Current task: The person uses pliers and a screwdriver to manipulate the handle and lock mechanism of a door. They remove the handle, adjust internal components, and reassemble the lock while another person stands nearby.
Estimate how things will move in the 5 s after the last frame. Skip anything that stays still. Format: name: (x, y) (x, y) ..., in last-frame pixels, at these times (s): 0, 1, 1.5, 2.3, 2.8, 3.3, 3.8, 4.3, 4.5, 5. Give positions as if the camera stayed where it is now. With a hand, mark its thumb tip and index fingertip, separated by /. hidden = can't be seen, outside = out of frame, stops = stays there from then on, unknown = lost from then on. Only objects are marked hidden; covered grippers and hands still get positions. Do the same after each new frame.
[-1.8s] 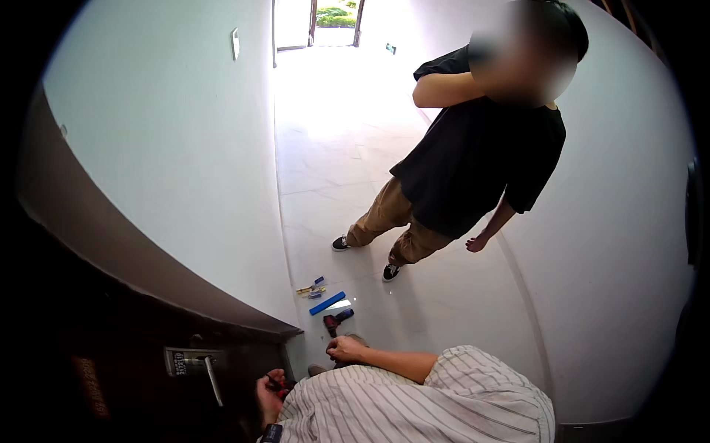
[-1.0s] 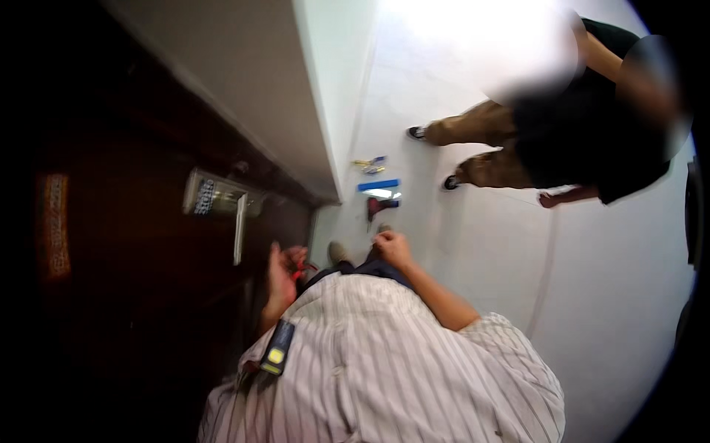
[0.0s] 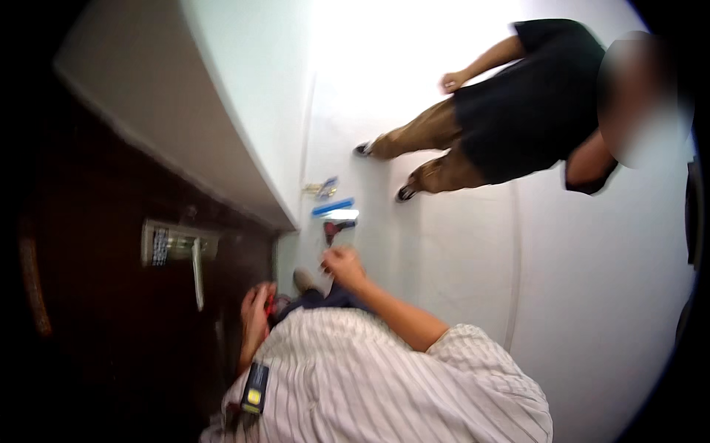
red and black needle-nose pliers: (271, 305) (293, 284) (313, 270) (309, 283) (322, 296) (354, 296) (386, 304) (405, 309) stops
left hand: (263, 287)/(268, 286) (278, 278)/(285, 274) (209, 275)/(211, 258) (206, 287)/(187, 265) (192, 255)/(191, 253) (199, 252)/(189, 253) (185, 239)/(180, 249) (193, 235)/(183, 254) (186, 235)/(179, 248) (186, 235)/(176, 247)
right hand: (325, 253)/(324, 259) (293, 295)/(296, 284) (308, 279)/(314, 273) (305, 294)/(309, 287) (319, 307)/(321, 299) (354, 307)/(353, 298) (388, 315)/(387, 307) (405, 319)/(405, 312) stops

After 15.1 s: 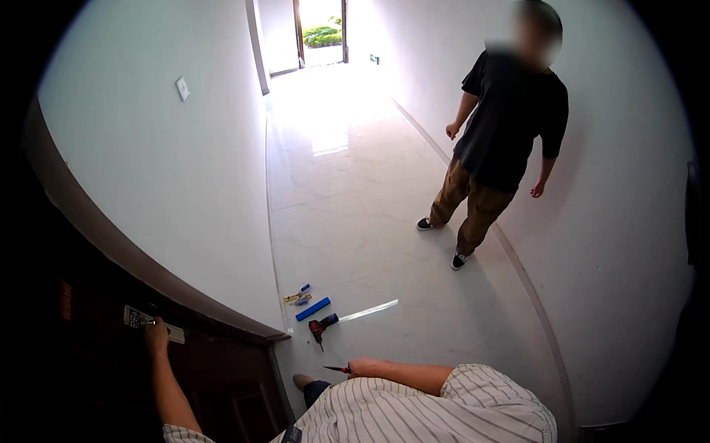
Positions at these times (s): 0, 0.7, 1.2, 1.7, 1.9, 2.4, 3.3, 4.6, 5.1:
red and black needle-nose pliers: (345, 370) (347, 371) (347, 371) (347, 371) (348, 370) (348, 372) (348, 370) (345, 343) (237, 328)
left hand: (156, 316)/(158, 327) (156, 316)/(158, 327) (156, 315)/(158, 327) (155, 316)/(157, 327) (155, 316)/(156, 327) (155, 316)/(157, 327) (156, 316)/(156, 326) (170, 324)/(165, 325) (169, 327)/(170, 331)
right hand: (349, 377)/(356, 375) (350, 378)/(356, 374) (351, 378)/(358, 376) (351, 378)/(357, 374) (351, 377)/(357, 374) (349, 379)/(357, 375) (351, 379)/(358, 374) (348, 353)/(344, 344) (235, 327)/(236, 337)

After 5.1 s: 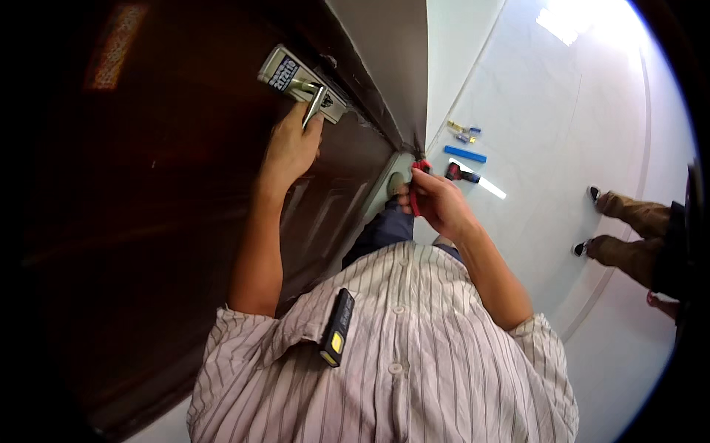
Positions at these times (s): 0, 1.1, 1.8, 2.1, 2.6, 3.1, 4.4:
red and black needle-nose pliers: (419, 172) (360, 133) (346, 135) (349, 134) (353, 142) (351, 144) (345, 133)
left hand: (320, 116)/(316, 117) (315, 120)/(314, 129) (316, 120)/(315, 131) (312, 122)/(311, 136) (319, 112)/(322, 136) (322, 116)/(318, 140) (318, 109)/(315, 125)
right hand: (418, 170)/(408, 181) (360, 141)/(350, 150) (354, 142)/(344, 155) (353, 139)/(343, 157) (348, 138)/(349, 156) (342, 141)/(344, 158) (338, 141)/(347, 162)

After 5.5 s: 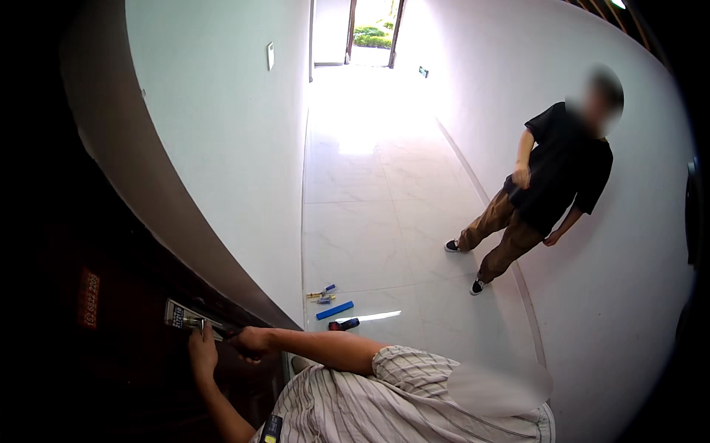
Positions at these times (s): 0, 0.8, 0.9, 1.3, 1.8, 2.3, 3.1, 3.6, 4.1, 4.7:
right hand: (228, 341)/(238, 352) (230, 343)/(240, 354) (230, 343)/(241, 352) (230, 343)/(240, 353) (229, 342)/(238, 353) (229, 342)/(241, 352) (229, 338)/(239, 349) (227, 338)/(238, 344) (224, 339)/(232, 353) (243, 353)/(249, 354)

